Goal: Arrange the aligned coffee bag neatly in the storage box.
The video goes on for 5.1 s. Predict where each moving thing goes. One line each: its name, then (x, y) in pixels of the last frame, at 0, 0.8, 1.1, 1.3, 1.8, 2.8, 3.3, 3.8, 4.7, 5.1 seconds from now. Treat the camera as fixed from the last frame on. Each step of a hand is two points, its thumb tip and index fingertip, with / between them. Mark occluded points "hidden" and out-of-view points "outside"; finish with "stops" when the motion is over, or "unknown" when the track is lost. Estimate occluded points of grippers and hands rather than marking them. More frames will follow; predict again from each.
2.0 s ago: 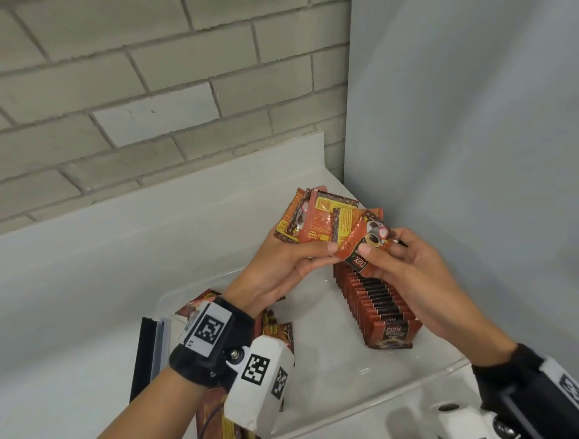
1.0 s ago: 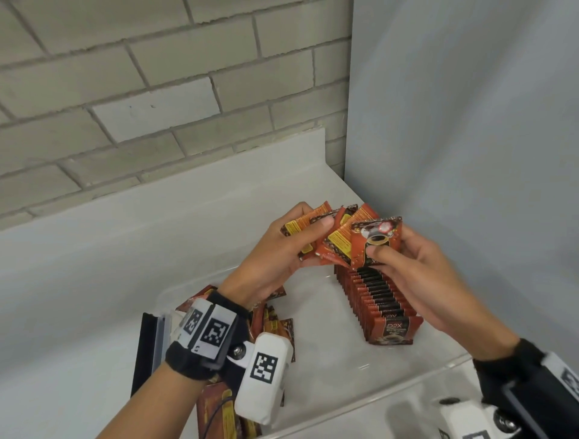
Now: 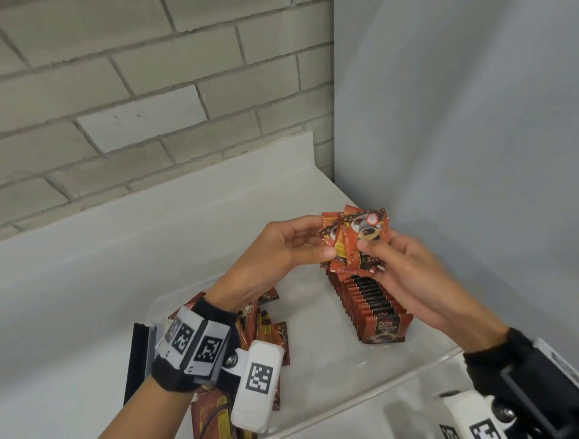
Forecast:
bunch of red-orange coffee sachets: (355, 239) (358, 242) (368, 261) (371, 252) (366, 258) (388, 258) (403, 262) (436, 244) (428, 251) (416, 246)
red-orange coffee sachet: hidden hidden hidden hidden hidden (363, 253) (349, 272) (376, 309) (398, 326) (400, 330)
left hand: (337, 252)/(341, 223) (368, 275)/(382, 186) (382, 291)/(394, 215) (383, 285)/(383, 225) (382, 296)/(388, 232) (359, 259)/(352, 221) (357, 243)/(346, 212) (364, 301)/(380, 294) (388, 336)/(411, 336) (403, 336)/(424, 335)
right hand: (357, 241)/(342, 230) (348, 249)/(351, 233) (346, 255)/(339, 235) (344, 267)/(355, 235) (326, 272)/(347, 224) (376, 231)/(344, 236) (368, 260)/(354, 241) (425, 213)/(410, 211) (425, 209)/(415, 218) (400, 236)/(394, 209)

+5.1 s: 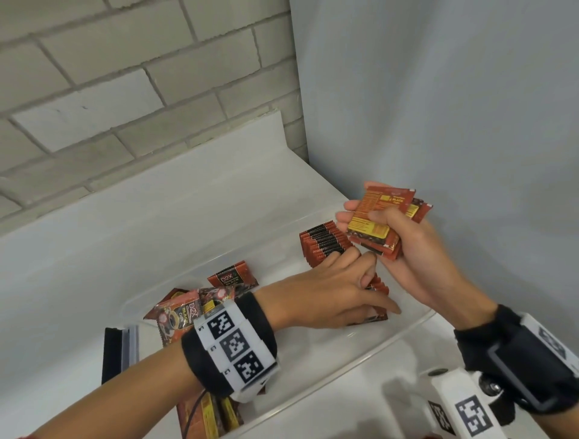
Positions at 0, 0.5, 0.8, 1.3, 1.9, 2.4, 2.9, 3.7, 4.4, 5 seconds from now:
bunch of red-orange coffee sachets: (385, 219) (379, 218) (381, 232) (372, 236) (381, 234) (391, 222) (390, 223) (385, 221) (379, 226) (384, 223)
red-orange coffee sachet: hidden (367, 207) (362, 207) (333, 222) (344, 230) (352, 276) (368, 307) (377, 312) (370, 317) (370, 317)
left hand: (378, 308)/(398, 305) (317, 215)/(331, 222) (342, 216)/(346, 185) (324, 214)/(327, 204) (327, 216)/(315, 182) (338, 268)/(357, 255) (359, 311)/(376, 311) (382, 328)/(398, 325) (355, 238)/(344, 188) (336, 231)/(357, 215)
right hand: (367, 210)/(360, 184) (363, 208)/(348, 193) (358, 209)/(337, 197) (386, 186)/(338, 206) (349, 228)/(350, 210) (387, 182)/(385, 191) (394, 182)/(383, 188) (377, 205)/(367, 179) (355, 220)/(338, 203) (357, 212)/(340, 189)

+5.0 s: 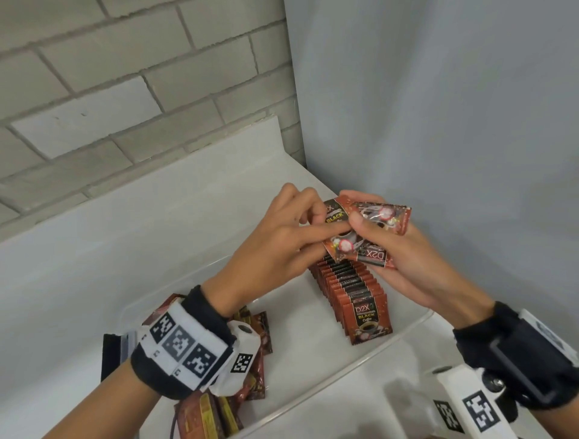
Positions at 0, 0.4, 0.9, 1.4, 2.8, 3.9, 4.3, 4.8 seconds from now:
bunch of red-orange coffee sachets: (380, 226) (380, 232) (384, 226) (382, 228) (387, 227) (397, 224) stops
red-orange coffee sachet: (342, 228) (331, 243) (369, 326) (378, 310) (369, 321) (369, 321) hidden hidden
red-orange coffee sachet: hidden hidden (379, 231) (378, 232) (356, 227) (349, 262) (371, 322) (380, 310)
left hand: (333, 234)/(354, 218) (332, 228)/(340, 210) (370, 330)/(386, 325) (367, 317)/(375, 324) (347, 248)/(341, 241) (340, 271)/(360, 243) (360, 316)/(389, 312) (366, 314)/(385, 321)
right hand: (353, 215)/(336, 193) (344, 230)/(330, 197) (379, 195)/(350, 184) (376, 195)/(347, 186) (360, 210)/(347, 189) (383, 195)/(376, 180) (385, 192)/(374, 182) (387, 191)/(372, 183)

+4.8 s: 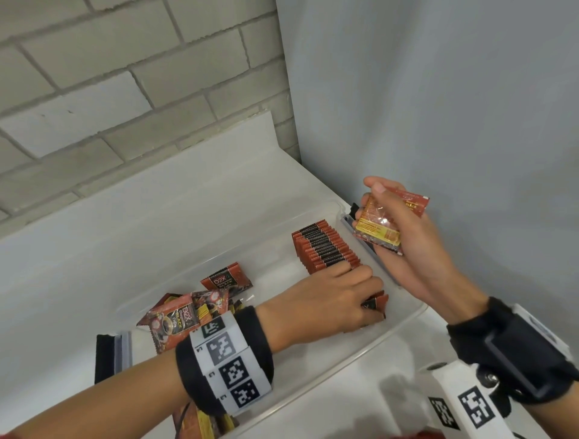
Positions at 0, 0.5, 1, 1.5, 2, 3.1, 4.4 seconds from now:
bunch of red-orange coffee sachets: (387, 220) (382, 220) (363, 199) (336, 216) (333, 212) hidden hidden
red-orange coffee sachet: (375, 305) (376, 308) (367, 320) (367, 320) (367, 320) hidden hidden
left hand: (361, 309)/(380, 316) (373, 325)/(393, 315) (361, 263)/(361, 258) (316, 208)/(325, 202) (317, 232)/(312, 238) (331, 319)/(338, 254) (257, 291)/(275, 264)
right hand: (380, 185)/(365, 178) (382, 190)/(362, 176) (371, 194)/(367, 182) (343, 244)/(332, 197) (363, 228)/(352, 232) (339, 335)/(366, 352) (301, 296)/(350, 304)

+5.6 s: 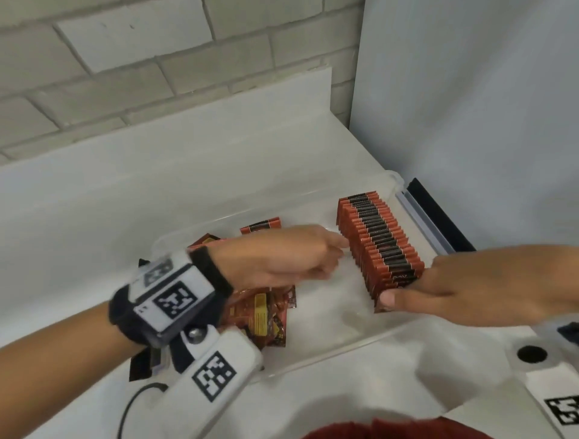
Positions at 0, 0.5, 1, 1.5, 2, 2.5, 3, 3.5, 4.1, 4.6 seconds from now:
bunch of red-orange coffee sachets: hidden (227, 261) (228, 272) (219, 285) (254, 185) (291, 159) (282, 164) (272, 152) (273, 145) (275, 156)
red-orange coffee sachet: (261, 226) (261, 226) (256, 238) (266, 240) (297, 198) hidden hidden hidden hidden hidden
left hand: (330, 267)/(354, 252) (224, 245)/(255, 236) (226, 280)/(255, 248) (231, 282)/(234, 270) (255, 172)/(266, 164) (288, 147)/(270, 131) (276, 139)/(295, 126) (277, 144)/(279, 130) (277, 148)/(276, 134) (256, 130)/(273, 134)
right hand: (376, 303)/(406, 324) (276, 225)/(277, 216) (279, 234)/(275, 242) (270, 240)/(276, 232) (283, 180)/(284, 186) (278, 149)/(277, 128) (277, 155)/(286, 126) (298, 135)/(300, 130) (307, 125)/(306, 118) (293, 154)/(295, 145)

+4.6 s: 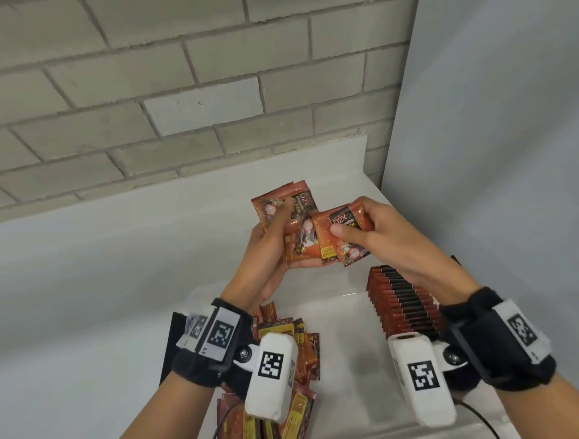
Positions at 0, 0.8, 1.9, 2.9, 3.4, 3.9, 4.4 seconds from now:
bunch of red-orange coffee sachets: (312, 224) (317, 235) (322, 203) (303, 224) (309, 235) (304, 249) (312, 245)
left hand: (296, 200)/(311, 203) (309, 206)/(322, 207) (306, 214)/(305, 198) (323, 218)/(333, 206) (324, 222)/(337, 214) (331, 245)/(336, 239) (328, 215)/(345, 226)
right hand: (329, 223)/(331, 214) (327, 218)/(327, 205) (359, 188)/(363, 180) (312, 218)/(316, 185) (286, 283)/(283, 190) (294, 296)/(270, 228) (298, 285)/(300, 195)

